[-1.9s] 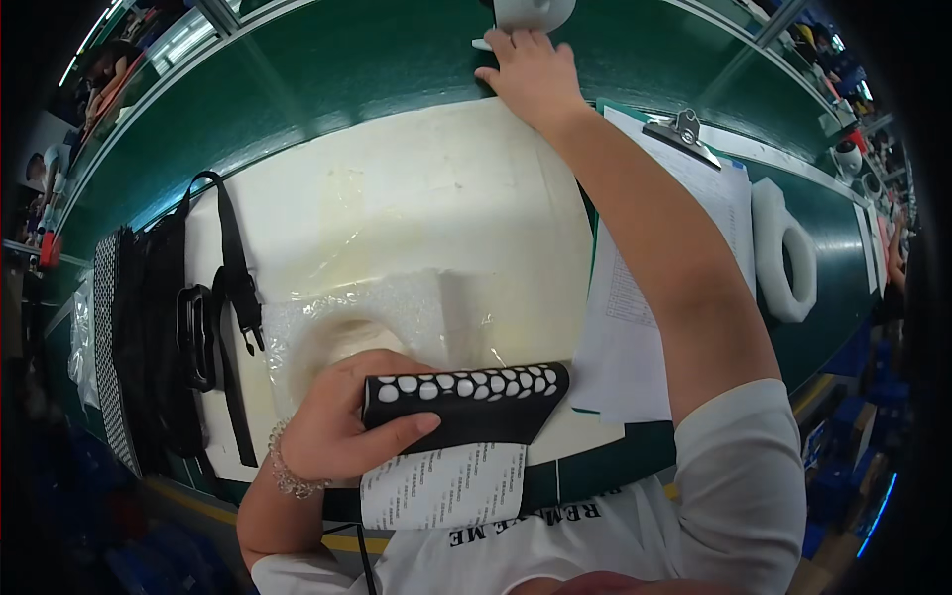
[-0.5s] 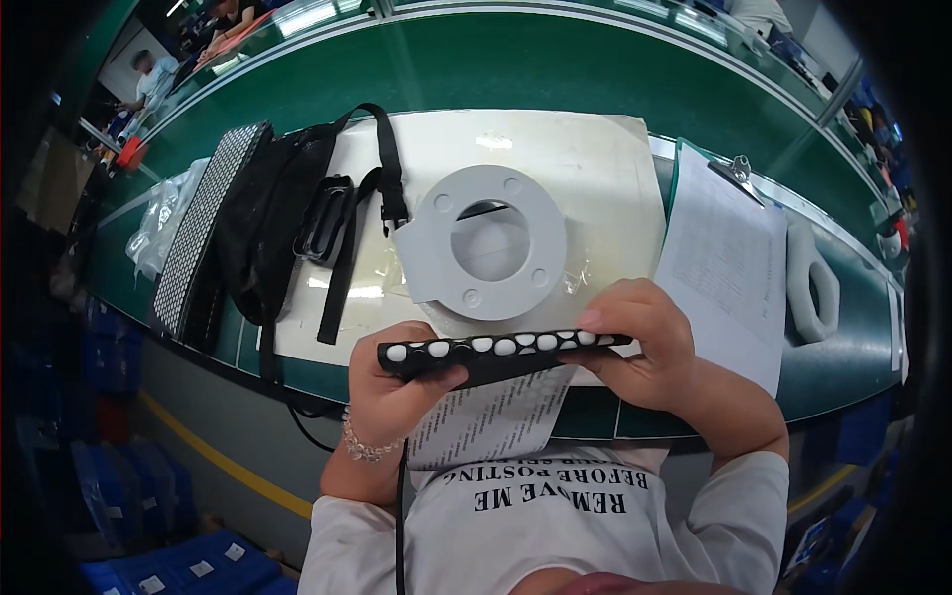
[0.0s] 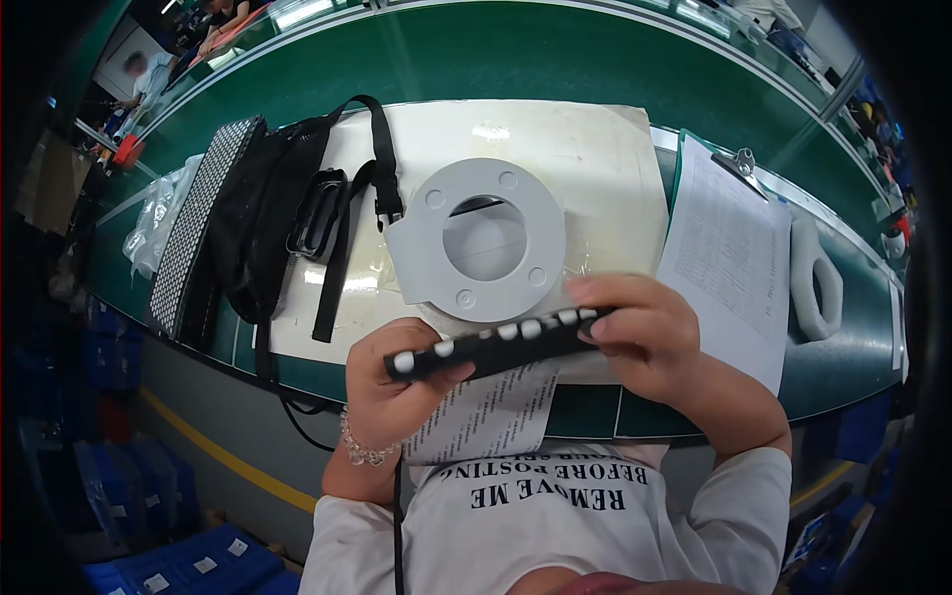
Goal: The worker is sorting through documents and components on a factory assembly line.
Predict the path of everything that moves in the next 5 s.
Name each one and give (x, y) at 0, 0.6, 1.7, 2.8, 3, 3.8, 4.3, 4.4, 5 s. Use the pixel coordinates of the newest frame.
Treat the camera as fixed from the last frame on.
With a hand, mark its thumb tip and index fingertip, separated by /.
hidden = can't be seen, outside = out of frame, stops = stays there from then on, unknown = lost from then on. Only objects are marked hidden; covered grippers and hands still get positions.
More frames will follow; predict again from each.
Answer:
small white fan with ring base: (482, 241) (482, 241) (491, 255) (485, 255) (493, 246) (509, 241) (514, 248) stops
black adhesive pad sheet with white dots: (495, 348) (506, 353) (544, 360) (532, 362) (532, 363) (525, 360) (537, 354) (531, 359) (527, 361)
round black rubber pad: hidden hidden (509, 186) (441, 204) (471, 205) (475, 196) (477, 199) (469, 202) (448, 205)
round black rubber pad: hidden hidden (489, 153) (452, 158) (474, 163) (538, 178) (544, 182) (536, 183) (522, 179)
round black rubber pad: hidden hidden hidden hidden (491, 289) (505, 303) (508, 308) (499, 309) (485, 310)
round black rubber pad: hidden hidden (502, 96) hidden hidden hidden (570, 271) (556, 280) (556, 279)
left hand: (469, 367)/(444, 363) (485, 370)/(473, 355) (474, 387)/(497, 363) (483, 381)/(500, 359) (482, 380)/(499, 359) (481, 378)/(498, 346) (481, 375)/(493, 348) stops
right hand: (583, 329)/(604, 310) (566, 349)/(618, 351) (539, 201)/(492, 96) (495, 243)/(445, 157) (497, 302)/(508, 277) (516, 405)/(512, 373) (570, 292)/(572, 277) (569, 283)/(574, 267) (557, 272)/(545, 236)

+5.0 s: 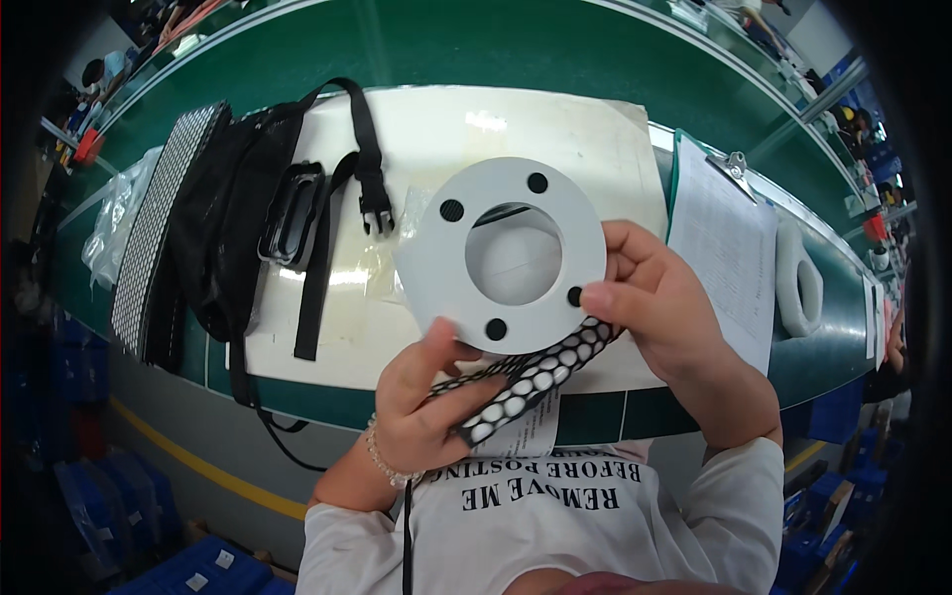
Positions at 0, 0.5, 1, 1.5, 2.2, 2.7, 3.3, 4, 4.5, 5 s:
small white fan with ring base: (506, 254) (621, 50) (584, 46) (587, 48) (587, 48) (587, 48) (587, 48) (587, 48) (587, 48) hidden
black adhesive pad sheet with white dots: (538, 379) (541, 389) (535, 381) (511, 382) (637, 415) (622, 386) (603, 371) stops
printed paper sheets: (724, 253) (724, 253) (724, 253) (724, 253) (798, 283) (813, 286) (795, 232) (783, 233) (775, 233) (771, 222)
left hand: (489, 394)/(498, 372) (494, 422)/(505, 402) (479, 409)/(499, 391) (462, 407)/(465, 388) (591, 425)/(617, 414) (577, 400)/(600, 379) (556, 385)/(588, 360) (557, 385)/(573, 360) (567, 383)/(584, 361) (566, 383)/(581, 360)
right hand: (585, 294)/(557, 246) (622, 46)/(621, 27) (566, 92)/(558, 83) (666, 384)/(643, 323) (700, 368)/(684, 336) (789, 287)/(783, 277) (861, 216)/(862, 216) (848, 208)/(852, 196) (834, 215)/(834, 206) (808, 229)/(835, 193)

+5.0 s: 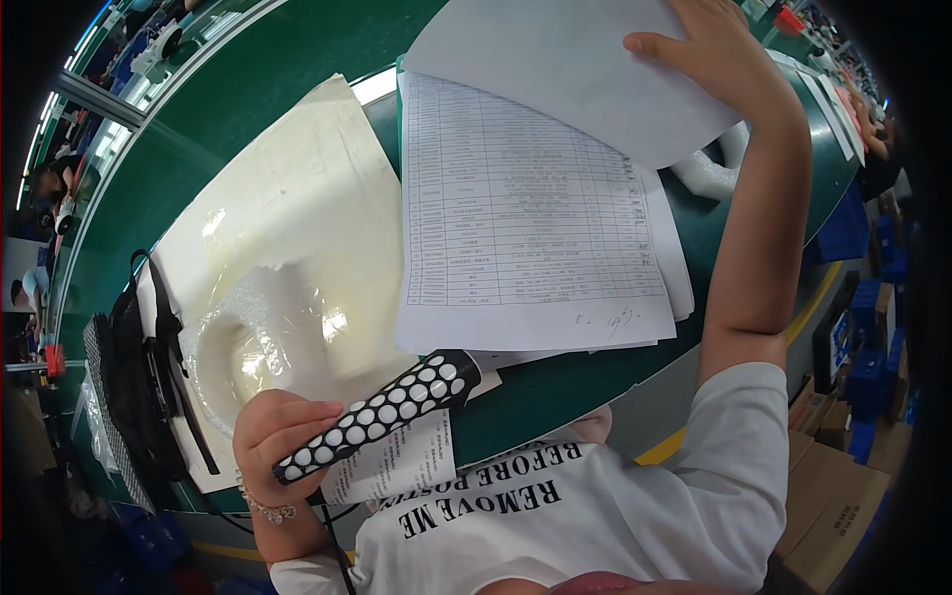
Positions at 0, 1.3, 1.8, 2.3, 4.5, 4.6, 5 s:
printed paper sheets: (573, 71) (493, 99) (487, 95) (518, 84) (555, 57) stops
right hand: (640, 43)/outside (563, 93)/(542, 61) (577, 113)/(539, 86) (493, 181)/(486, 158) outside outside outside

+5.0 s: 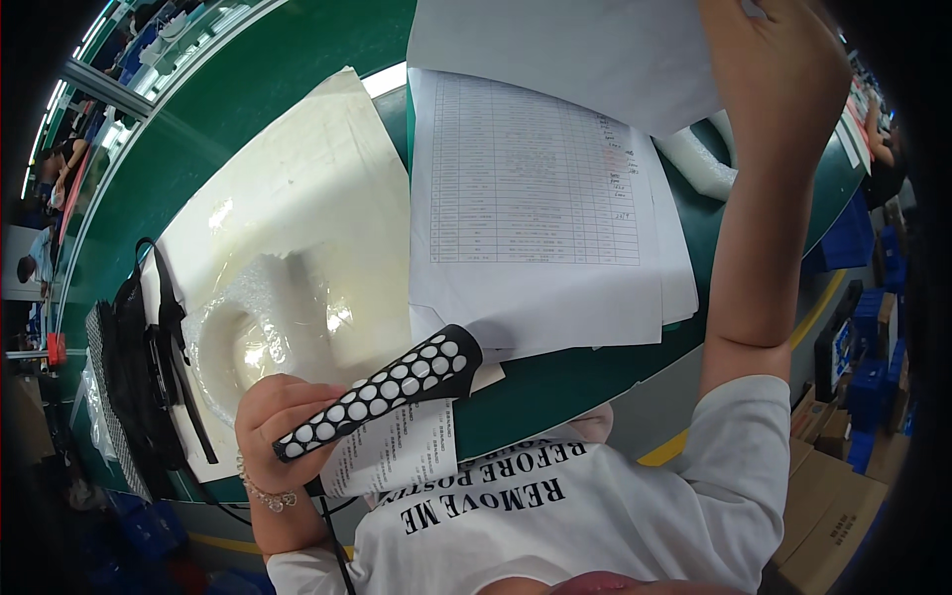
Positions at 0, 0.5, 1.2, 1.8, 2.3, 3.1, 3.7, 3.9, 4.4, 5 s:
black adhesive pad sheet with white dots: (382, 391) (383, 391) (383, 390) (384, 393) (384, 396) (401, 446) (403, 443) (404, 439) (405, 431) (402, 426)
printed paper sheets: (565, 52) (573, 60) (542, 45) (500, 77) (480, 99) (524, 88) (519, 104) (555, 99) (583, 78) (513, 60)
left hand: (344, 425)/(326, 405) (347, 425)/(328, 402) (348, 427)/(330, 402) (350, 426)/(330, 403) (351, 426)/(329, 412) (350, 475)/(346, 453) (353, 470)/(350, 451) (355, 468)/(353, 448) (352, 461)/(353, 438) (349, 453)/(347, 434)
right hand: outside outside outside (535, 59)/outside (500, 111)/(509, 85) (560, 340)/(539, 310) (579, 170)/(587, 139) (633, 66)/(633, 45) outside (573, 106)/(538, 28)

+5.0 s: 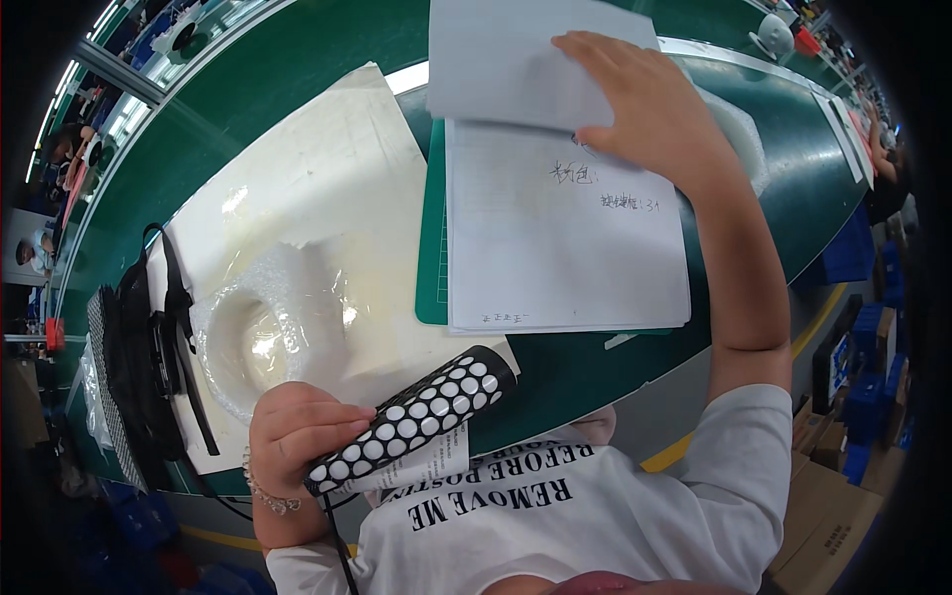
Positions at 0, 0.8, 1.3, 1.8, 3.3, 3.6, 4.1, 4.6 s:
printed paper sheets: (535, 67) (531, 99) (545, 52) (528, 101) (543, 48) (543, 53) (557, 81) (567, 118)
right hand: (590, 114)/(562, 38) (589, 185)/(552, 78) (618, 79)/(607, 42) (582, 185)/(559, 89) (606, 117)/(577, 91) (590, 145)/(564, 118) (566, 327)/(511, 210) (631, 192)/(624, 169)

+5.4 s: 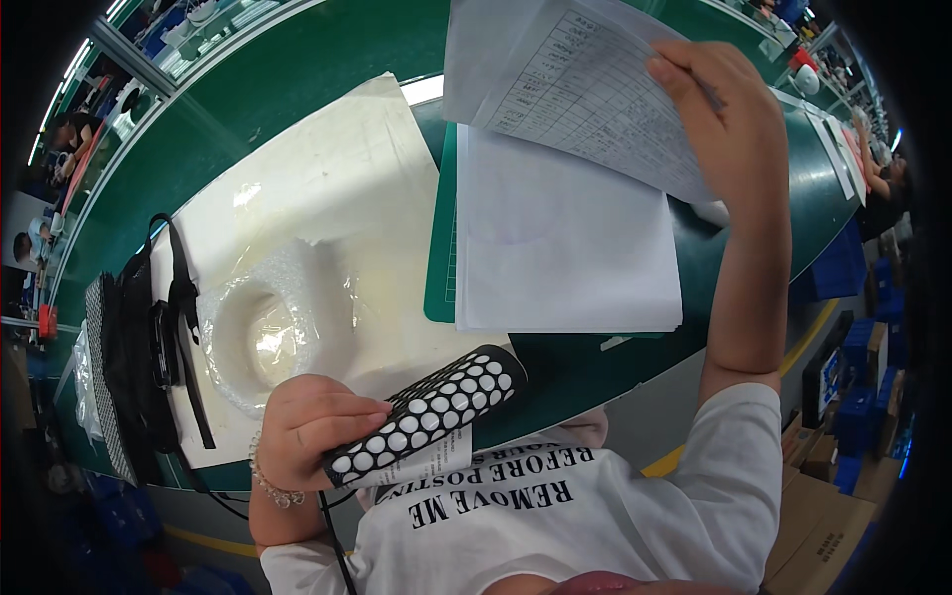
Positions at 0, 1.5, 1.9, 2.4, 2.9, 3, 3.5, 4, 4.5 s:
printed paper sheets: (580, 92) (562, 110) (560, 118) (567, 99) (568, 99) (568, 94) (572, 109) (590, 117) (591, 124)
right hand: (656, 63)/(663, 47) (549, 207)/(527, 176) (546, 253)/(541, 189) (576, 291)/(559, 256) (642, 71)/(648, 59) (639, 65)/(645, 54) (631, 74)/(630, 70) (651, 86)/(633, 92) (653, 112)/(652, 132)

